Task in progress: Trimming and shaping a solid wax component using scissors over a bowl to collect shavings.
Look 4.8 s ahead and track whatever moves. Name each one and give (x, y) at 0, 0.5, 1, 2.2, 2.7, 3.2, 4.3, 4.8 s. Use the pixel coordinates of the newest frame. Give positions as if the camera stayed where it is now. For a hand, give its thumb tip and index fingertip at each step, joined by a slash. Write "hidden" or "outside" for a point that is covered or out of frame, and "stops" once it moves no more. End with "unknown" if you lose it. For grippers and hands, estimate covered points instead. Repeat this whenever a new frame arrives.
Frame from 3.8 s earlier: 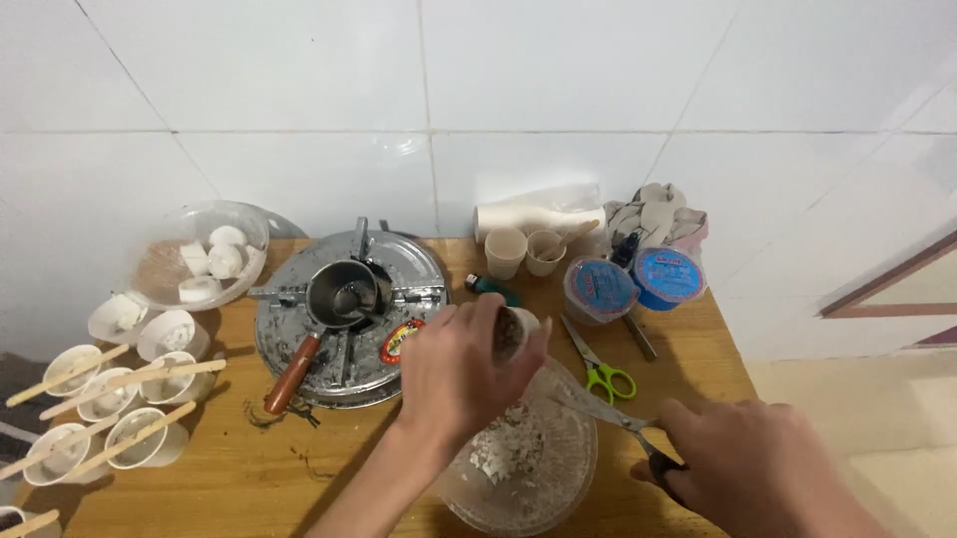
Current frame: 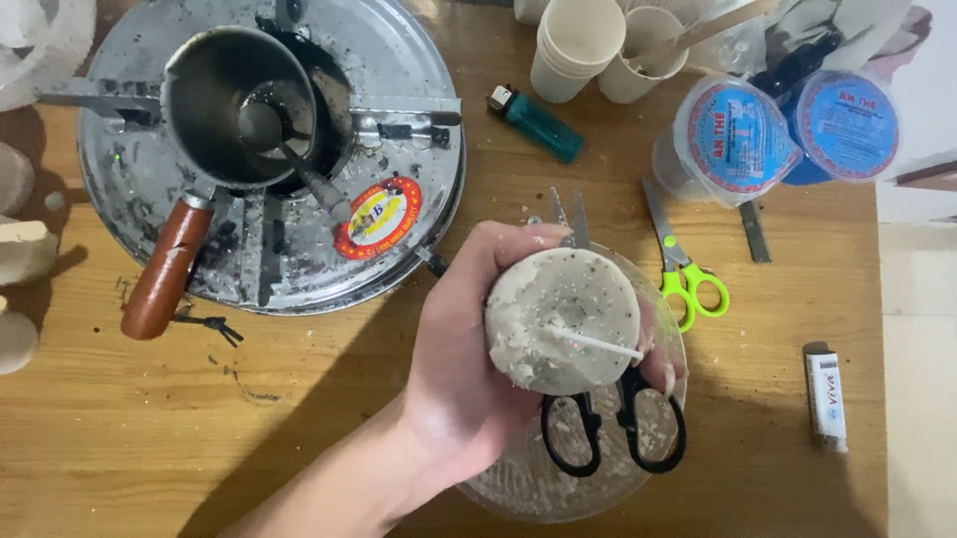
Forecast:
gray-white wax candle with wick: (562, 320) (561, 307) (591, 356) (574, 473) (556, 339) (610, 371) (628, 420) (605, 353)
black-handled scissors: (595, 359) (600, 347) (634, 404) (645, 379) (800, 398) (658, 454) (681, 472) (686, 480)
left hand: (553, 238)/(621, 341) (538, 218)/(589, 287) (581, 252)/(684, 380) (518, 357)/(673, 495) (499, 257)/(595, 318) (576, 299)/(634, 347) (618, 345)/(686, 399) (563, 260)/(638, 304)

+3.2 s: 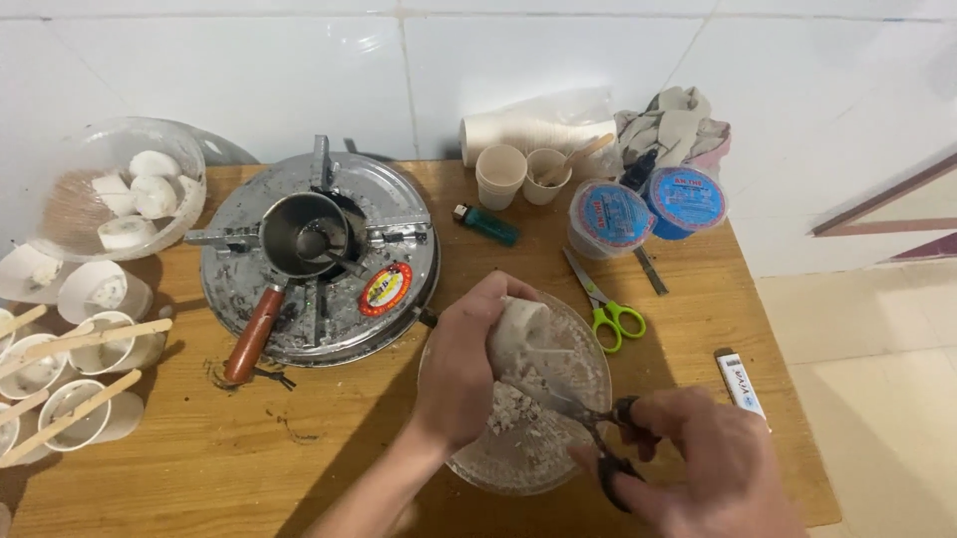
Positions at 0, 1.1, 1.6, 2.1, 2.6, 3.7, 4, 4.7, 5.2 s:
gray-white wax candle with wick: (519, 335) (531, 358) (520, 331) (556, 319) (575, 332) (531, 402) (510, 395) (550, 413) (531, 401)
black-handled scissors: (589, 418) (608, 430) (613, 436) (611, 376) (610, 385) (603, 437) (605, 425) (603, 430) (594, 431)
left hand: (488, 293)/(534, 324) (515, 314)/(564, 345) (482, 277)/(538, 304) (527, 292)/(568, 297) (539, 310)/(585, 329) (546, 471)/(528, 358) (552, 445)/(505, 351) (559, 428)/(521, 370) (549, 412)/(505, 360)
right hand: (589, 460)/(636, 424) (620, 471)/(664, 439) (616, 479)/(656, 436) (581, 423)/(676, 372) (601, 422)/(672, 401) (604, 472)/(652, 438) (593, 462)/(650, 429) (593, 467)/(649, 445) (590, 459)/(640, 452)

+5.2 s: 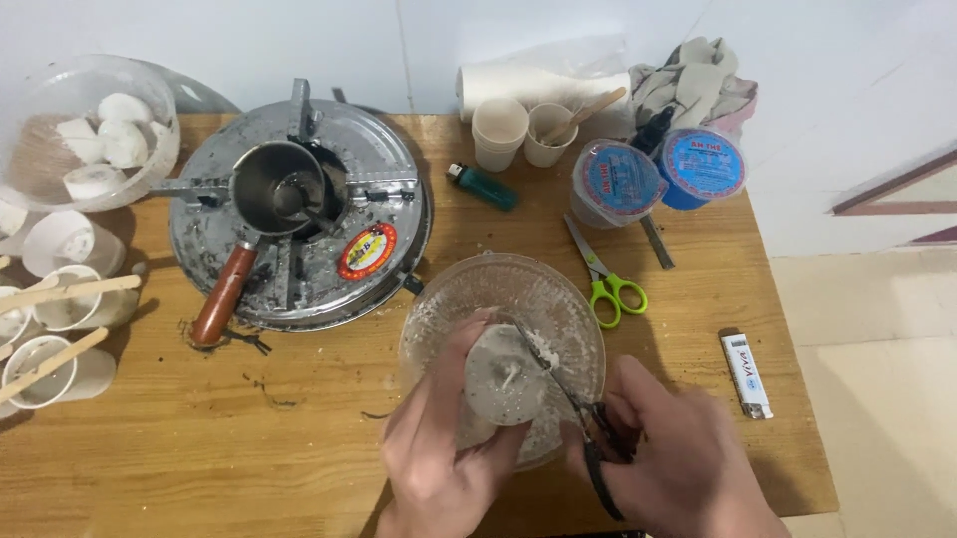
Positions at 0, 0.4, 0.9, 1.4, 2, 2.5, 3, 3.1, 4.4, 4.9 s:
gray-white wax candle with wick: (505, 375) (477, 376) (489, 383) (490, 379) (485, 390) (495, 398) (481, 384) (480, 381) (480, 376) (497, 380)
left hand: (526, 388)/(479, 330) (502, 378)/(451, 332) (508, 396)/(472, 339) (505, 394)/(470, 341) (502, 412)/(451, 350) (499, 427)/(469, 363) (495, 409)/(453, 349) (492, 406)/(452, 349) (508, 409)/(462, 325) (517, 406)/(474, 338)
right hand: (573, 437)/(626, 432) (547, 442)/(631, 437) (548, 465)/(615, 430) (557, 439)/(639, 458) (523, 483)/(611, 463) (545, 455)/(617, 469) (555, 449)/(625, 469) (557, 448)/(620, 469) (531, 458)/(620, 453) (555, 432)/(603, 446)

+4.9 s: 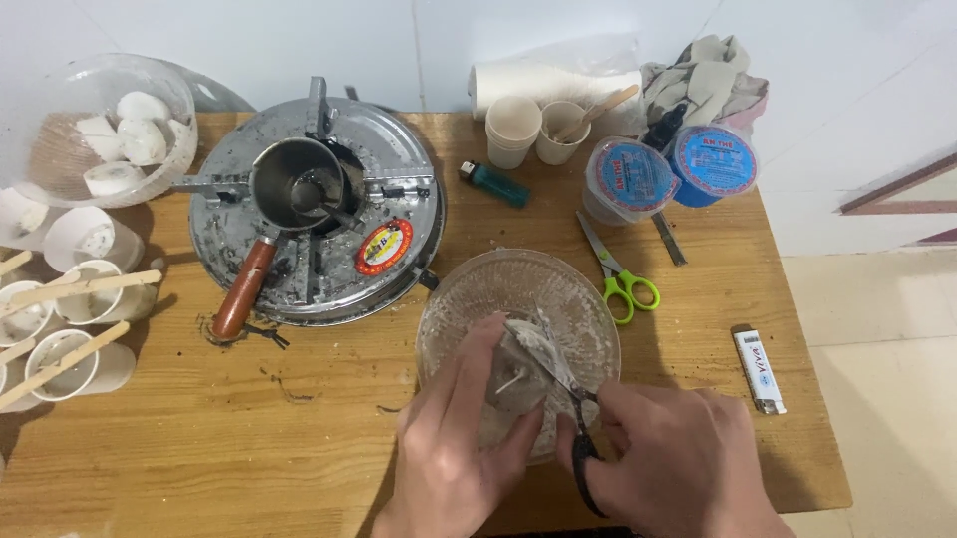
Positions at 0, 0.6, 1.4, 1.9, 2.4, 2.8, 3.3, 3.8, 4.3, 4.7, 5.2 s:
gray-white wax candle with wick: (516, 369) (502, 357) (516, 401) (517, 409) (510, 389) (510, 376) (527, 391) (516, 376) (507, 364) (503, 361) (520, 377)
black-handled scissors: (576, 395) (576, 403) (594, 409) (610, 418) (616, 409) (618, 405) (616, 407) (623, 411) (620, 402) (612, 406) (610, 411)
left hand: (535, 395)/(494, 327) (519, 389)/(482, 312) (530, 454)/(529, 356) (533, 465)/(531, 353) (516, 446)/(521, 344) (527, 436)/(519, 336) (526, 446)/(535, 338) (529, 439)/(529, 331) (529, 421)/(514, 319) (528, 406)/(492, 319) (547, 411)/(512, 326)
right hand: (570, 423)/(618, 437) (578, 425)/(621, 448) (572, 431)/(649, 432) (603, 428)/(657, 432) (617, 413)/(691, 444) (625, 413)/(693, 436) (591, 433)/(659, 413) (609, 423)/(689, 435) (614, 409)/(690, 438) (604, 427)/(677, 448) (600, 449)/(672, 459)

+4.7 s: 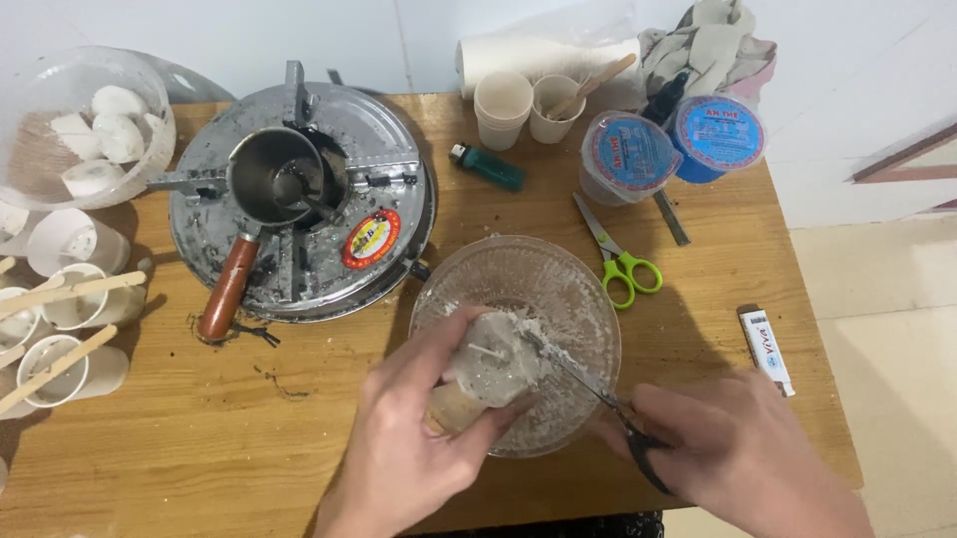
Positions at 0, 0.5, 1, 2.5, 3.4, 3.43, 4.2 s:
gray-white wax candle with wick: (493, 359) (510, 377) (545, 387) (506, 358) (532, 352) (530, 353) (515, 358)
black-handled scissors: (610, 400) (609, 405) (604, 405) (614, 418) (589, 385) (591, 386) (585, 394)
left hand: (521, 405)/(481, 316) (541, 410)/(500, 325) (570, 412)/(522, 348) (537, 381)/(477, 316) (551, 372)/(510, 311) (552, 369)/(508, 310) (535, 383)/(487, 322)
right hand: (602, 421)/(678, 443) (599, 443)/(673, 454) (588, 445)/(651, 448) (575, 460)/(678, 464) (577, 419)/(639, 440) (574, 423)/(643, 443) (562, 427)/(639, 444)

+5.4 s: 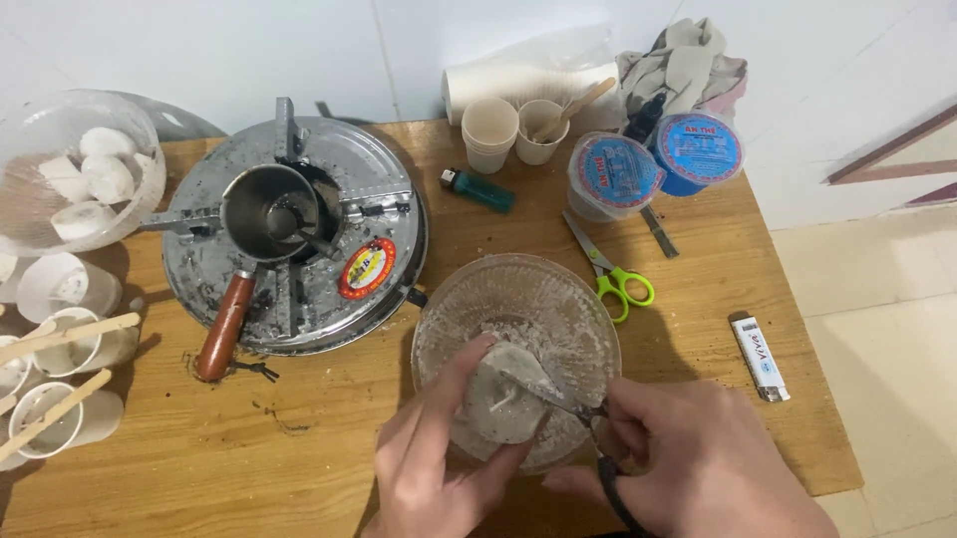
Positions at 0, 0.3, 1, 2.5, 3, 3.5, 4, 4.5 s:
gray-white wax candle with wick: (507, 393) (513, 395) (514, 394) (515, 366) (512, 376) (512, 388) (506, 385) (498, 381)
left hand: (533, 420)/(477, 350) (536, 423)/(493, 364) (514, 429)/(496, 390) (520, 407)/(482, 325) (520, 413)/(505, 346) (521, 417)/(500, 353) (510, 408)/(486, 359) (503, 401)/(478, 357)
right hand: (549, 485)/(646, 462) (569, 455)/(649, 456) (541, 502)/(643, 465) (559, 446)/(649, 456) (545, 481)/(636, 457) (555, 469)/(637, 467) (541, 500)/(639, 463) (545, 487)/(633, 473)

